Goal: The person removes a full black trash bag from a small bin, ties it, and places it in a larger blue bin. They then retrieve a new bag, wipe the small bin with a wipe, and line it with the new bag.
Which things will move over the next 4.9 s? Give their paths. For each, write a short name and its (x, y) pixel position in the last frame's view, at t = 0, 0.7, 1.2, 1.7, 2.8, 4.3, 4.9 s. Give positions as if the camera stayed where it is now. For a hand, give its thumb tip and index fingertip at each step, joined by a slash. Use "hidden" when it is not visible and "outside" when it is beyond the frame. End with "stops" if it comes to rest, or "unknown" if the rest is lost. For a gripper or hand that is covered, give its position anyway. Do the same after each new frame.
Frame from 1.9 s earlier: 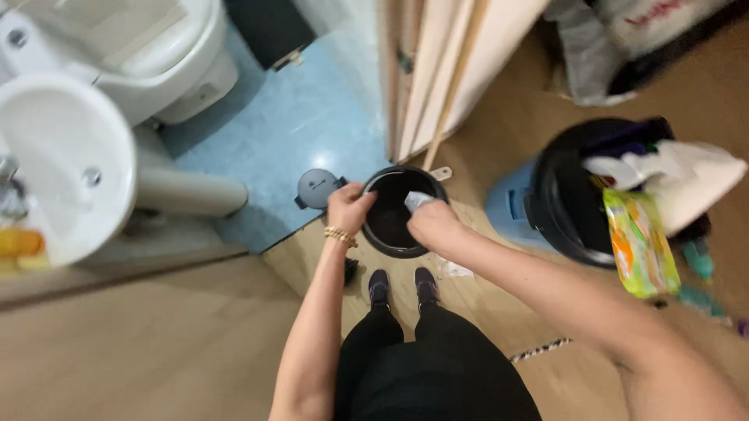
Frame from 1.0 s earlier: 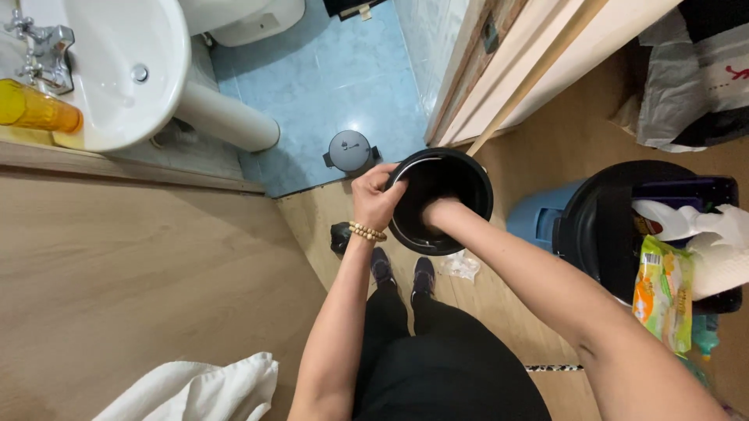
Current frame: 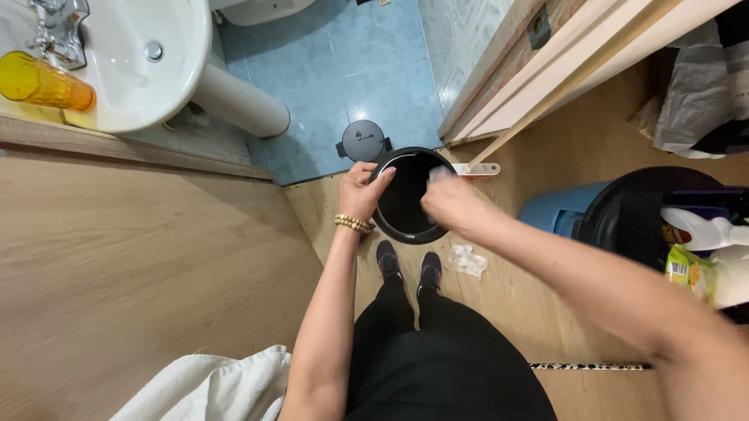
small black bin bucket: (413, 195) (416, 194) (407, 239) (418, 208) (415, 211) (377, 189) (365, 161)
crumpled white wipe: (440, 175) (437, 208) (445, 197) (455, 185) (398, 203) (455, 228) (461, 182)
left hand: (392, 171)/(385, 177) (392, 170)/(382, 176) (390, 197)/(393, 180) (389, 194)/(382, 206) (369, 190)/(373, 212) (378, 176)/(370, 187) (388, 162)/(382, 155)
right hand: (437, 207)/(440, 206) (450, 226)/(442, 227) (437, 212)/(429, 206) (456, 194)/(455, 179) (397, 231)/(388, 209) (461, 206)/(464, 204) (402, 158)/(404, 149)

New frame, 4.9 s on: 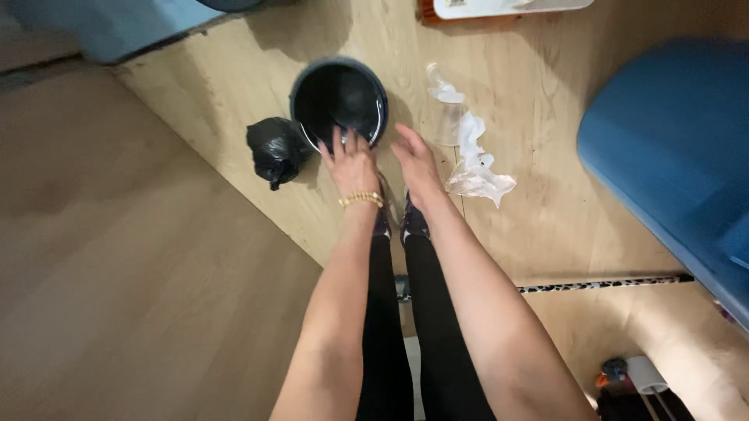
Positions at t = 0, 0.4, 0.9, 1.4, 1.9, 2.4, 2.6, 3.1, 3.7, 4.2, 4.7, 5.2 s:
small black bin bucket: (339, 108) (378, 91) stops
left hand: (371, 149)/(359, 134) (388, 166)/(372, 131) (527, 207)/(537, 151) outside outside outside outside outside outside outside outside outside
right hand: (395, 144)/(398, 123) (410, 157)/(415, 132) (574, 202)/(568, 167) outside outside outside outside outside outside outside outside outside

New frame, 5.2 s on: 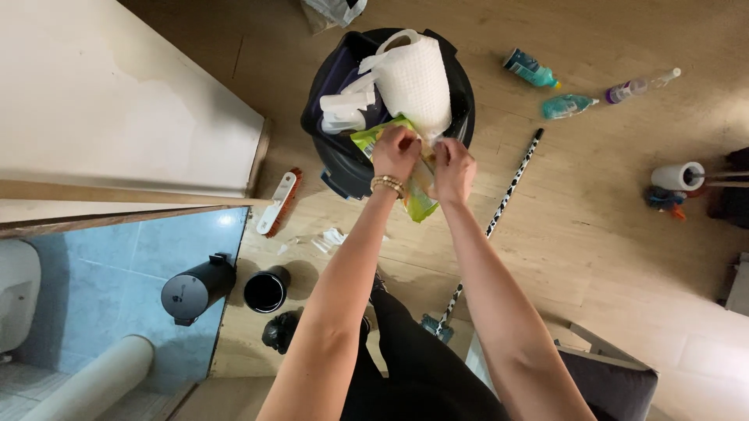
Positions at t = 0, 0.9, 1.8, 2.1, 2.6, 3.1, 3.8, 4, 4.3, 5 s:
white wipe sheet: hidden hidden (423, 147) (428, 144) (422, 136) (387, 158) (407, 137) (433, 135) (458, 117) (250, 267)
left hand: (419, 142)/(414, 141) (408, 149)/(406, 146) (415, 162)/(407, 152) (420, 155)/(416, 158) (374, 151)/(372, 156) (346, 164)/(350, 167) (399, 157)/(398, 148) (424, 169)/(411, 153) (412, 161)/(406, 150) (253, 285)/(254, 283)
right hand: (440, 145)/(438, 143) (424, 145)/(424, 143) (435, 137)/(437, 139) (428, 159)/(433, 153) (466, 143)/(476, 138) (386, 201)/(384, 166) (427, 140)/(427, 133) (465, 139)/(462, 127) (488, 125)/(483, 106) (240, 258)/(233, 251)

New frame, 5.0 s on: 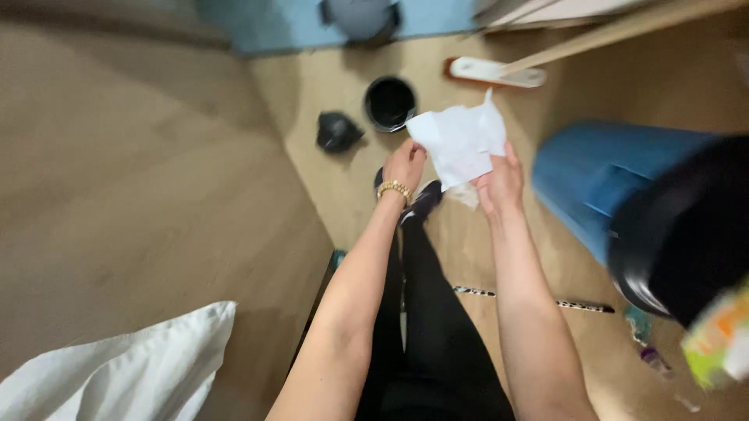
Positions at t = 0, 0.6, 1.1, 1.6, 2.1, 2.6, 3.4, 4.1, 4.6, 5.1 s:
small black bin bucket: (390, 103) (390, 103) (306, 83) (249, 94) (283, 173) (312, 163) (365, 131) (389, 127) (343, 161) (375, 206)
white wipe sheet: (459, 143) (354, 53) (305, 68) (340, 97) (265, 108) (421, 123) (359, 108) (362, 123) (402, 86) (396, 98)
left hand: (423, 148)/(419, 147) (307, 86)/(288, 84) (307, 96)/(288, 81) (264, 128)/(253, 123) (286, 161)/(273, 150) (287, 156)/(289, 158) (335, 165)/(333, 170) (340, 164)/(343, 170) (316, 173)/(316, 166) (316, 173)/(305, 168)
right hand: (492, 139)/(486, 123) (357, 56)/(352, 44) (322, 71)/(308, 58) (342, 97)/(344, 93) (288, 144)/(263, 131) (426, 108)/(404, 91) (320, 190)/(308, 125) (362, 173)/(324, 152) (388, 129)/(384, 81) (431, 97)/(405, 113)

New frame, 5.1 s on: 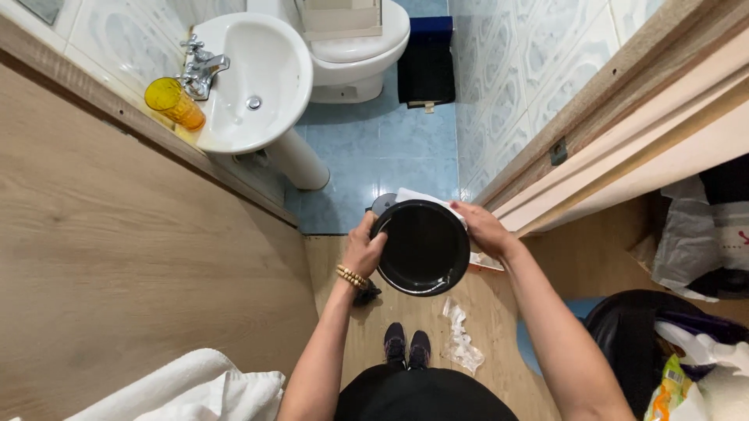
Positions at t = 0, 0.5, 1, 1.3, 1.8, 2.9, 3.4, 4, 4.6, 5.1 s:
small black bin bucket: (421, 247) (416, 231) (404, 207) (412, 200) (406, 201) (418, 222) (417, 225) (416, 220) (422, 207) (422, 219)
white wipe sheet: (433, 201) (479, 209) (424, 193) (441, 199) (418, 212) (434, 203) (466, 198) (433, 222) (422, 233) (413, 204)
left hand: (382, 232)/(376, 228) (380, 231)/(373, 222) (392, 206)/(382, 197) (414, 210)/(401, 219) (393, 203)/(392, 212) (405, 247)/(404, 235) (401, 244)/(402, 233) (385, 227)/(387, 229) (376, 222)/(380, 223) (379, 228)/(383, 229)
right hand: (453, 203)/(436, 211) (491, 192)/(484, 193) (434, 205)/(427, 186) (444, 214)/(445, 195) (413, 238)/(414, 215) (403, 204)/(397, 194) (453, 210)/(448, 191) (420, 249)/(415, 238) (420, 254)/(413, 243) (410, 236)/(396, 217)

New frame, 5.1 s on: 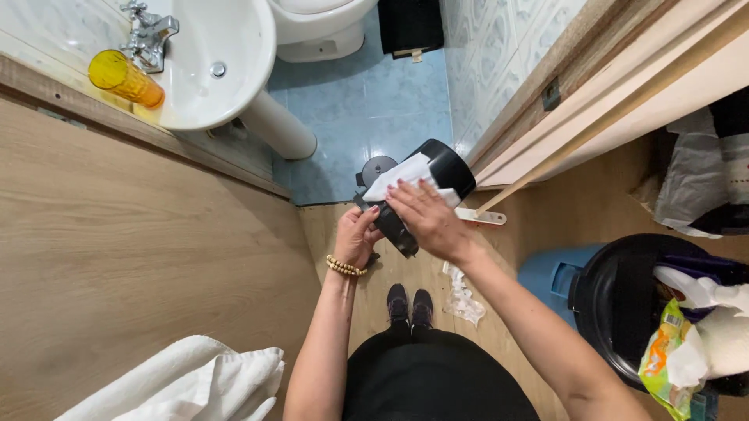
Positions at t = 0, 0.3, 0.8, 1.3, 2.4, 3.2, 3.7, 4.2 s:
small black bin bucket: (418, 195) (406, 206) (422, 208) (410, 192) (403, 202) (393, 189) (400, 202) (388, 213)
white wipe sheet: (406, 181) (433, 151) (430, 166) (398, 187) (455, 172) (440, 176) (448, 186) (427, 174)
left hand: (374, 208)/(379, 208) (377, 211)/(381, 208) (404, 237)/(406, 223) (398, 229)/(398, 218) (367, 226)/(371, 215) (415, 229)/(414, 230) (366, 188)/(349, 184) (373, 206)/(356, 201)
right hand: (405, 215)/(389, 196) (430, 173)/(423, 164) (441, 164)/(437, 162) (405, 204)/(394, 200) (458, 180)/(452, 156) (435, 187)/(445, 188) (442, 194)/(445, 193) (438, 183)/(431, 172)

